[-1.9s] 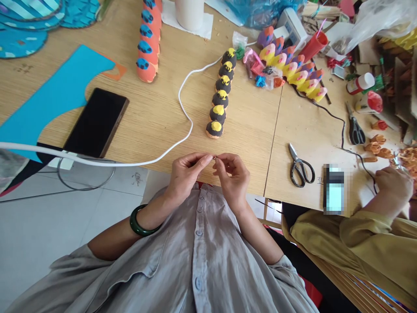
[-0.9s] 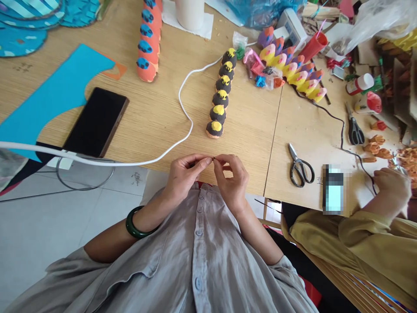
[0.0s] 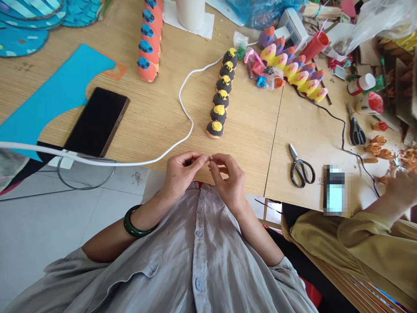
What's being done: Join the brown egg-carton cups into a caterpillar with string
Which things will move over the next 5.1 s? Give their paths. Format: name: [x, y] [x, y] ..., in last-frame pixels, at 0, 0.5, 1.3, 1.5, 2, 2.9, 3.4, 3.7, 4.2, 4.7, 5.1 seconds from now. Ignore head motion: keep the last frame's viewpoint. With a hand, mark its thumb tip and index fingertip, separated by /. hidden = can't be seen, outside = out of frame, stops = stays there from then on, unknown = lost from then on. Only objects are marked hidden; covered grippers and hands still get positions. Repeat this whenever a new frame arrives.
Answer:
tiny dark brown clay piece: [210, 158] [212, 158] [213, 159] [212, 159] [212, 157] [229, 108] stops
left hand: [210, 156]/[208, 161] [210, 155]/[210, 161] [211, 155]/[209, 164] [211, 157]/[208, 163] [210, 155]/[212, 159] [203, 150]/[208, 151] stops
right hand: [213, 163]/[210, 161] [213, 157]/[213, 163] [214, 157]/[213, 165] [215, 156]/[212, 164] [215, 155]/[214, 162] [232, 103]/[232, 113] [229, 107]/[229, 116] [226, 108]/[228, 117] [225, 106]/[227, 116] [223, 105]/[227, 114] [228, 102]/[228, 113]

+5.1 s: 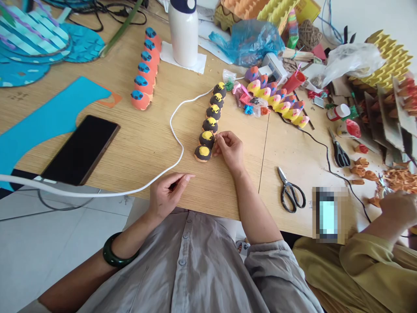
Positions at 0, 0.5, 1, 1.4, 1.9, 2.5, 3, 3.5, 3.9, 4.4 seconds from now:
left hand: [189, 177]/[195, 177] [189, 177]/[195, 178] [188, 177]/[193, 177] [187, 174]/[193, 173] [194, 175]/[204, 171] [202, 191]/[201, 192] [204, 193]/[200, 199] stops
right hand: [214, 131]/[216, 139] [219, 145]/[211, 140] [221, 143]/[213, 137] [231, 135]/[225, 133] [189, 192]/[188, 184] [199, 196]/[195, 190] [202, 193]/[200, 196] [201, 196]/[199, 194] stops

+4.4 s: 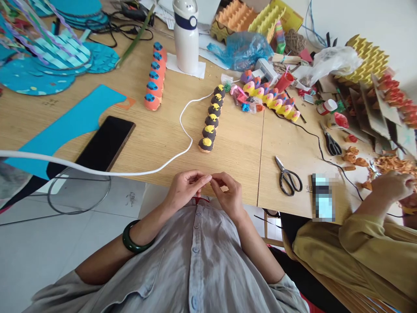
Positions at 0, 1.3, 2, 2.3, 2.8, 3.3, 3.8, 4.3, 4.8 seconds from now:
left hand: [211, 175]/[207, 184] [211, 174]/[208, 182] [208, 171]/[207, 172] [207, 172]/[208, 172] [206, 175]/[209, 172] [214, 177]/[213, 176] stops
right hand: [210, 179]/[208, 179] [210, 178]/[208, 179] [215, 171]/[215, 171] [218, 168]/[215, 176] [218, 168]/[214, 177] [213, 171]/[214, 187] [212, 173]/[211, 181] stops

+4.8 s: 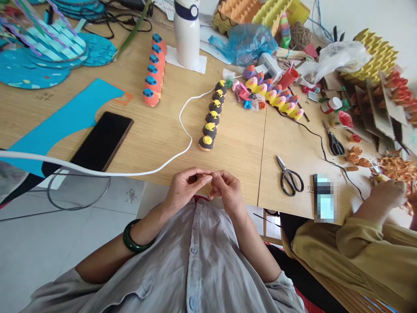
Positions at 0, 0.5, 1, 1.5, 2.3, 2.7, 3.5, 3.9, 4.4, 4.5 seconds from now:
left hand: [211, 176]/[212, 176] [210, 175]/[211, 172] [208, 175]/[212, 171] [208, 173]/[210, 172] [207, 172]/[207, 173] [205, 169]/[208, 170] [206, 172]/[209, 172] [208, 175]/[211, 172] stops

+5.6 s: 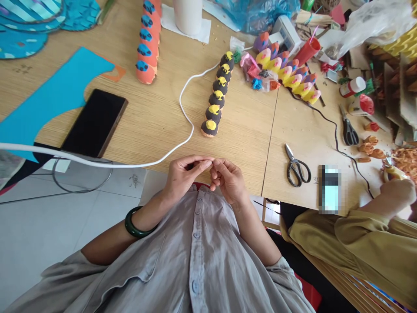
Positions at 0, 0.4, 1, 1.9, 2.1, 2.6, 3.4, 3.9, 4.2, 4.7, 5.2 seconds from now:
left hand: [212, 161]/[213, 159] [209, 159]/[212, 157] [205, 155]/[209, 155] [215, 165]/[215, 161] [213, 161]/[214, 160] [213, 163]/[216, 161] [211, 160]/[214, 158] [209, 156]/[208, 165] [209, 156]/[208, 159] [209, 157]/[212, 156] [212, 161]/[216, 157]
right hand: [215, 158]/[212, 166] [216, 157]/[213, 165] [221, 153]/[218, 164] [218, 156]/[217, 169] [219, 156]/[214, 167] [219, 158]/[213, 166] [221, 162]/[214, 157] [215, 170]/[204, 158] [218, 167]/[212, 154] [217, 158]/[208, 162] [216, 158]/[213, 167]

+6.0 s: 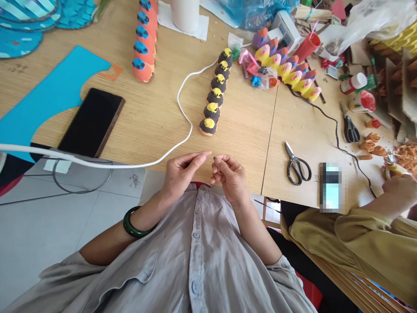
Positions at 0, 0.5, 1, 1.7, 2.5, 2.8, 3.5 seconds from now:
tiny dark brown clay piece: [214, 157] [218, 156] [231, 148] [231, 147] [231, 146] [231, 146] [227, 150]
left hand: [206, 155]/[209, 152] [200, 153]/[206, 151] [207, 154]/[212, 153] [205, 160]/[211, 159] [202, 162]/[210, 164] [201, 161]/[210, 164] [204, 159]/[210, 160]
right hand: [215, 157]/[214, 162] [221, 152]/[219, 160] [230, 146]/[231, 151] [230, 145]/[232, 148] [231, 144]/[233, 148] [229, 144]/[232, 148] [226, 149]/[229, 153]

